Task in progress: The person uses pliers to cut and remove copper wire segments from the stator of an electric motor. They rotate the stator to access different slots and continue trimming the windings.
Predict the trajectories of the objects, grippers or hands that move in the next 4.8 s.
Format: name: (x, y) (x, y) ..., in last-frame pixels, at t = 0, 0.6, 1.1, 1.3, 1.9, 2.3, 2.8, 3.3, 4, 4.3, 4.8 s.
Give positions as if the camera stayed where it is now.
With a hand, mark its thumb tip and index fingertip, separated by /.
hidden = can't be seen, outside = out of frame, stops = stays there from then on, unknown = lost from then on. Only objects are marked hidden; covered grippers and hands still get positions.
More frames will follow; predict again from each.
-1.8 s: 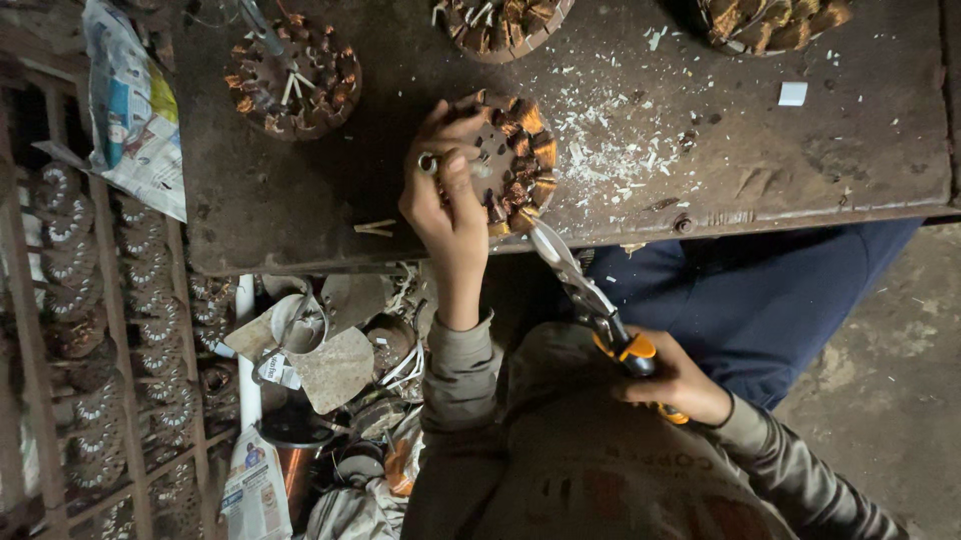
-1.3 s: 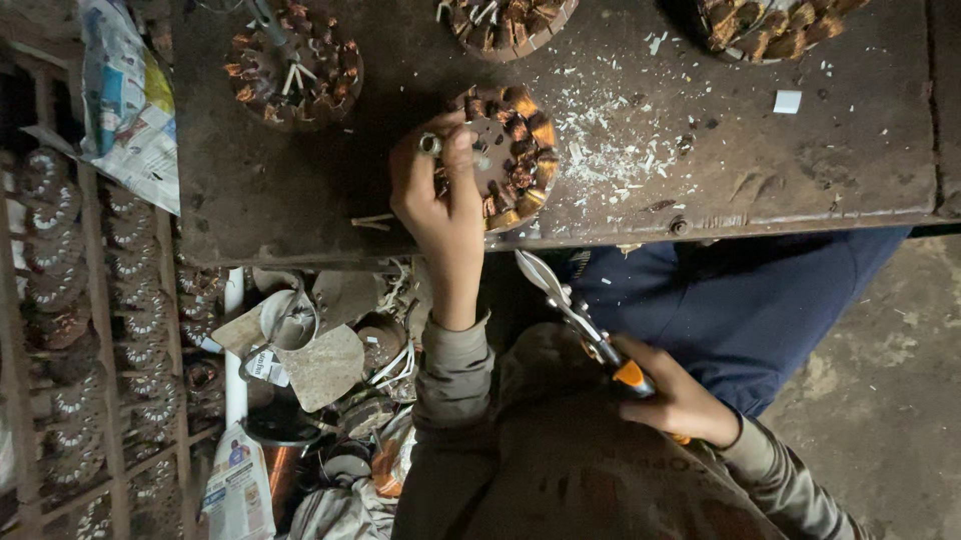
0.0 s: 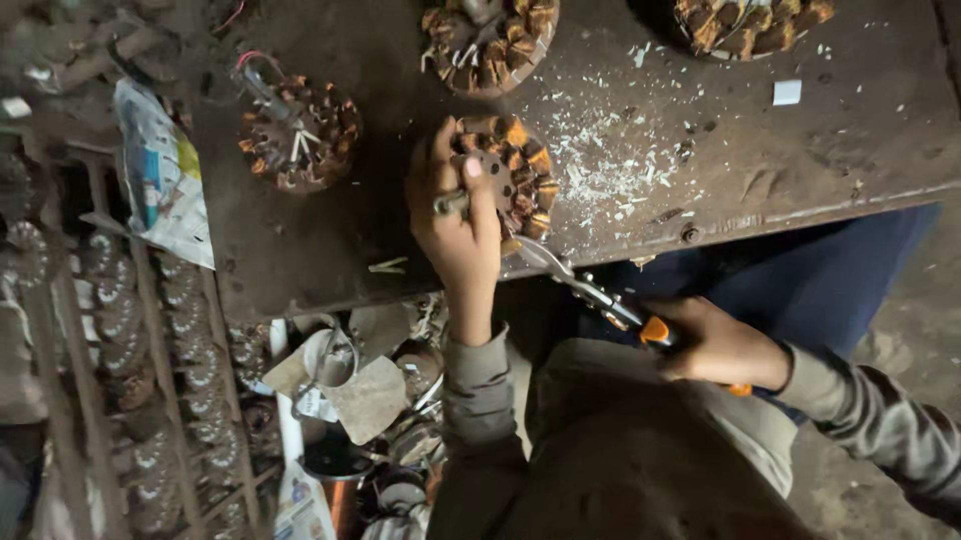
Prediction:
copper-wound stator with shaft: (490, 183) (475, 167) (497, 171) (496, 166) (484, 165) (494, 164) (505, 163) (511, 167) (514, 177) (506, 175) (510, 170)
orange and black handled snips: (628, 315) (603, 323) (596, 330) (589, 324) (614, 337) (610, 332) (612, 318) (613, 337) (598, 334) (622, 346) (627, 350)
left hand: (464, 158)/(450, 123) (446, 138)/(437, 99) (468, 155)/(473, 138) (457, 156)/(475, 154) (461, 139)/(450, 114) (473, 128)/(457, 105) (478, 135)/(470, 109) (483, 140)/(478, 106) (490, 144)/(477, 118) (489, 140)/(465, 117) (483, 143)/(487, 101)
right hand: (662, 371)/(632, 320) (620, 385)/(618, 350) (605, 375)/(595, 320) (600, 362)/(592, 308) (636, 388)/(622, 323) (625, 400)/(609, 376) (622, 360)/(622, 330) (610, 387)/(608, 340) (615, 370)/(620, 319) (629, 395)/(619, 331) (641, 414)/(619, 377)

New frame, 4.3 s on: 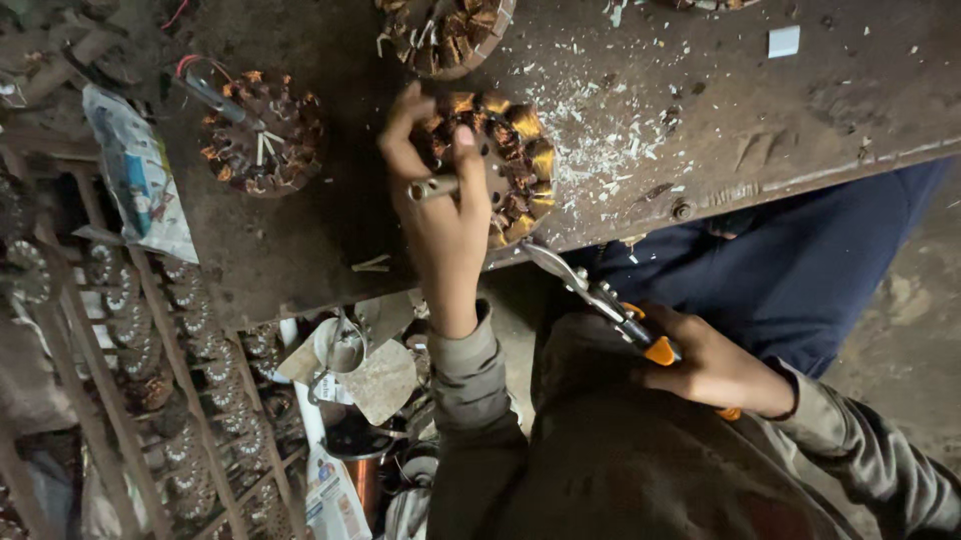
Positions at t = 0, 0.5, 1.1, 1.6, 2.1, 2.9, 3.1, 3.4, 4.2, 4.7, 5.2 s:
copper-wound stator with shaft: (486, 168) (490, 162) (486, 162) (491, 181) (481, 169) (474, 178) (473, 180) (476, 171) (460, 176) (456, 183) (459, 175)
orange and black handled snips: (631, 326) (636, 328) (633, 318) (620, 304) (616, 305) (660, 316) (647, 318) (639, 314) (583, 285) (632, 319) (635, 321)
left hand: (463, 134)/(437, 110) (458, 136)/(457, 92) (458, 132)/(465, 89) (457, 171)/(470, 118) (450, 150)/(466, 107) (448, 147)/(425, 118) (442, 150)/(429, 95) (458, 147)/(463, 105) (428, 142)/(446, 107) (440, 152)/(398, 107) (443, 156)/(428, 102)
right hand: (640, 375)/(627, 310) (654, 394)/(630, 357) (652, 360)/(636, 349) (635, 337)/(627, 279) (626, 354)/(622, 289) (659, 370)/(649, 313) (666, 375)/(645, 359) (661, 362)/(651, 359) (610, 303)/(617, 247) (634, 372)/(641, 344) (646, 378)/(642, 373)

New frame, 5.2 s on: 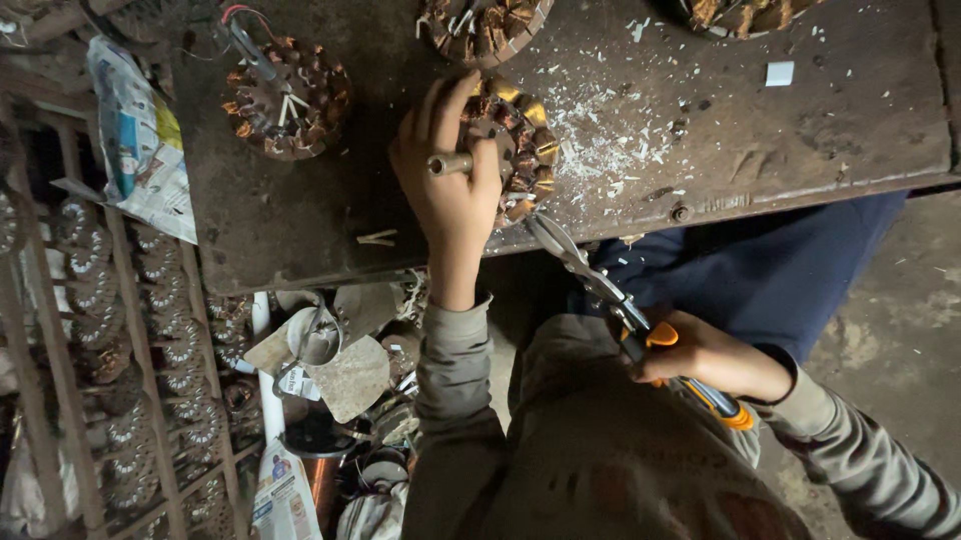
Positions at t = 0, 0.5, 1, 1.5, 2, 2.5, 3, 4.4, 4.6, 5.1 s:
copper-wound stator with shaft: (490, 153) (491, 148) (498, 144) (509, 167) (508, 149) (530, 162) (491, 164) (483, 153) (484, 156) (498, 153)
orange and black handled snips: (632, 321) (634, 324) (648, 301) (589, 288) (602, 306) (590, 284) (639, 315) (652, 304) (649, 310) (659, 308)
left hand: (475, 134)/(473, 78) (479, 133)/(473, 78) (485, 126)/(484, 77) (485, 167)/(507, 124) (485, 150)/(502, 101) (507, 152)/(528, 100) (463, 160)/(440, 120) (496, 230)/(423, 178) (534, 153)/(487, 76) (491, 129)/(498, 99)
right hand: (640, 375)/(635, 372) (643, 378)/(640, 379) (647, 345)/(645, 337) (598, 308)/(611, 255) (610, 345)/(625, 286) (599, 299)/(615, 246) (651, 351)/(665, 295) (648, 363)/(656, 346) (655, 366)/(653, 341) (674, 364)/(670, 348)

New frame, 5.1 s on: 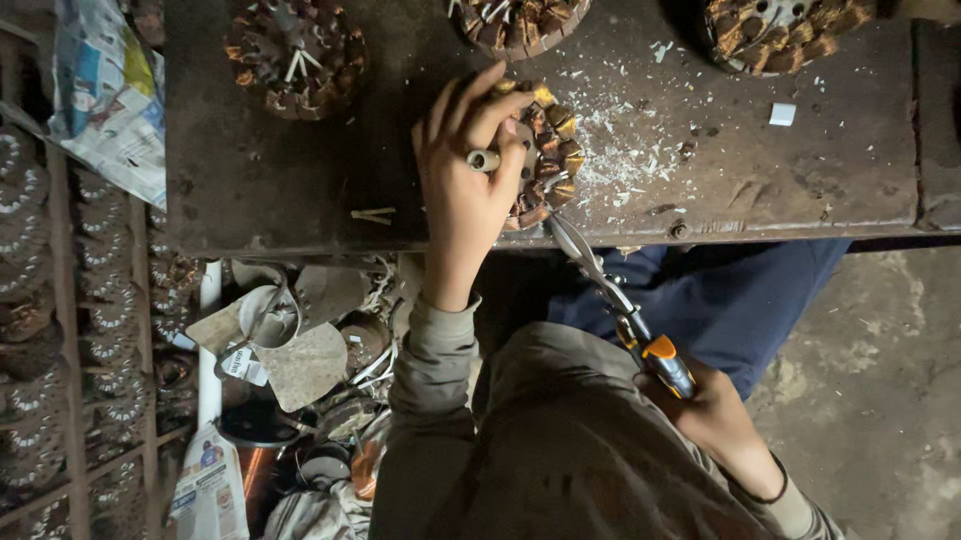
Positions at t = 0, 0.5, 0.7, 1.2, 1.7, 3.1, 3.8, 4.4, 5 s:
copper-wound stator with shaft: (514, 154) (521, 140) (576, 128) (583, 149) (590, 167) (554, 205) (552, 212) (529, 202) (523, 207)
orange and black handled snips: (638, 332) (633, 331) (638, 304) (586, 320) (670, 322) (594, 339) (597, 322) (624, 357) (629, 360)
left hand: (510, 130)/(523, 100) (520, 129)/(531, 92) (600, 105)/(632, 61) (674, 136)/(686, 109) (589, 143)/(606, 115) (531, 183)/(562, 147) (533, 180)/(565, 148) (527, 182)/(518, 124) (522, 191)/(530, 135)
right hand: (648, 389)/(645, 372) (640, 382)/(645, 366) (675, 377)/(662, 353) (591, 358)/(599, 332) (681, 381)/(676, 352) (600, 370)/(605, 342) (603, 352)/(623, 328) (626, 412)/(628, 393) (635, 410)/(636, 422)

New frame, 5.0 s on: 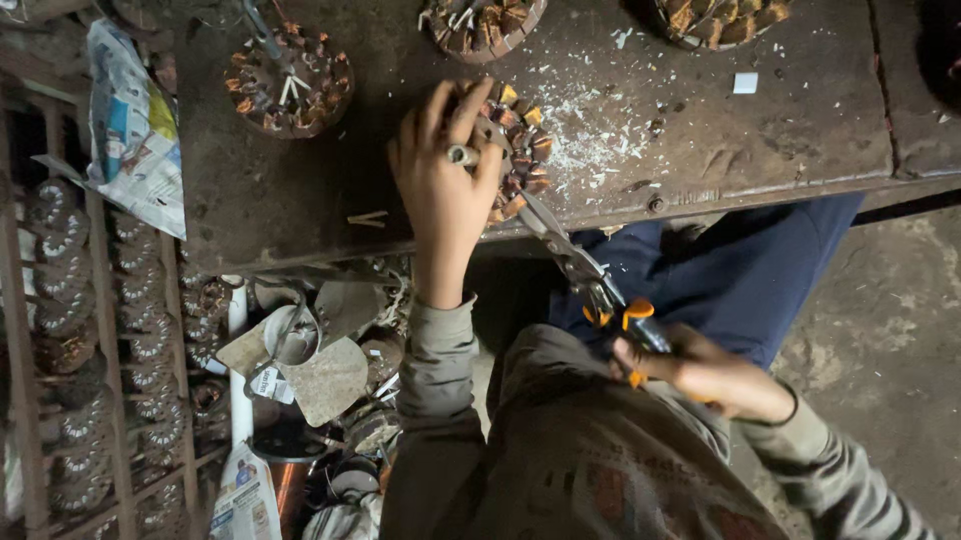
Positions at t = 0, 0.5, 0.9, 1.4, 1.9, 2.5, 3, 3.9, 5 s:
orange and black handled snips: (610, 301) (615, 275) (598, 280) (607, 272) (590, 282) (625, 313) (622, 315) (632, 315) (616, 292)
left hand: (484, 140)/(481, 84) (488, 158)/(499, 102) (482, 149)/(502, 103) (476, 166)/(499, 112) (478, 157)/(502, 114) (498, 125)/(469, 83) (476, 136)/(469, 82) (474, 144)/(467, 87) (488, 128)/(498, 86)
right hand: (617, 346)/(623, 363) (629, 316)/(629, 284) (610, 310)/(614, 280) (610, 308)/(624, 274) (605, 309)/(612, 259) (635, 362)/(632, 315) (636, 374)/(626, 356) (639, 374)/(638, 361) (617, 336)/(621, 297)

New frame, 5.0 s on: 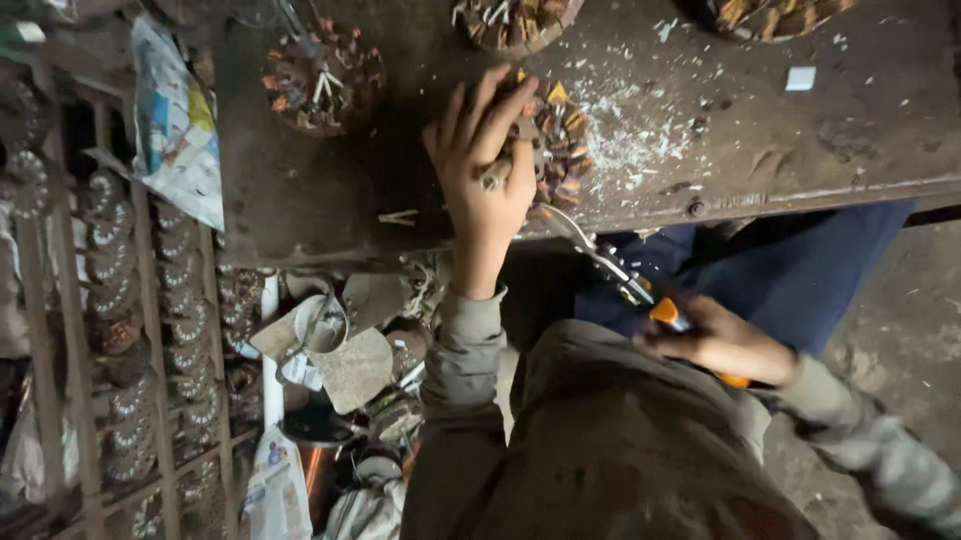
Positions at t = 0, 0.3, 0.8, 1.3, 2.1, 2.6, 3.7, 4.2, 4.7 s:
copper-wound stator with shaft: (522, 147) (533, 164) (526, 140) (526, 155) (507, 162) (493, 165) (410, 93) stops
orange and black handled snips: (643, 297) (635, 291) (597, 269) (666, 318) (642, 316) (629, 308) (768, 270) (925, 223) (931, 366)
left hand: (519, 132)/(532, 90) (516, 164)/(535, 117) (509, 117)/(525, 73) (531, 140)/(502, 80) (467, 190)/(439, 165) (497, 166)/(491, 153) (841, 329)/(823, 225) (901, 309)/(925, 208) outside
right hand: (642, 342)/(647, 301) (652, 331)/(662, 270) (620, 288)/(637, 246) (673, 362)/(696, 317) (644, 350)/(661, 300) (649, 347)/(657, 294) (760, 303)/(774, 227) (789, 264)/(828, 226) (819, 381)/(839, 382)

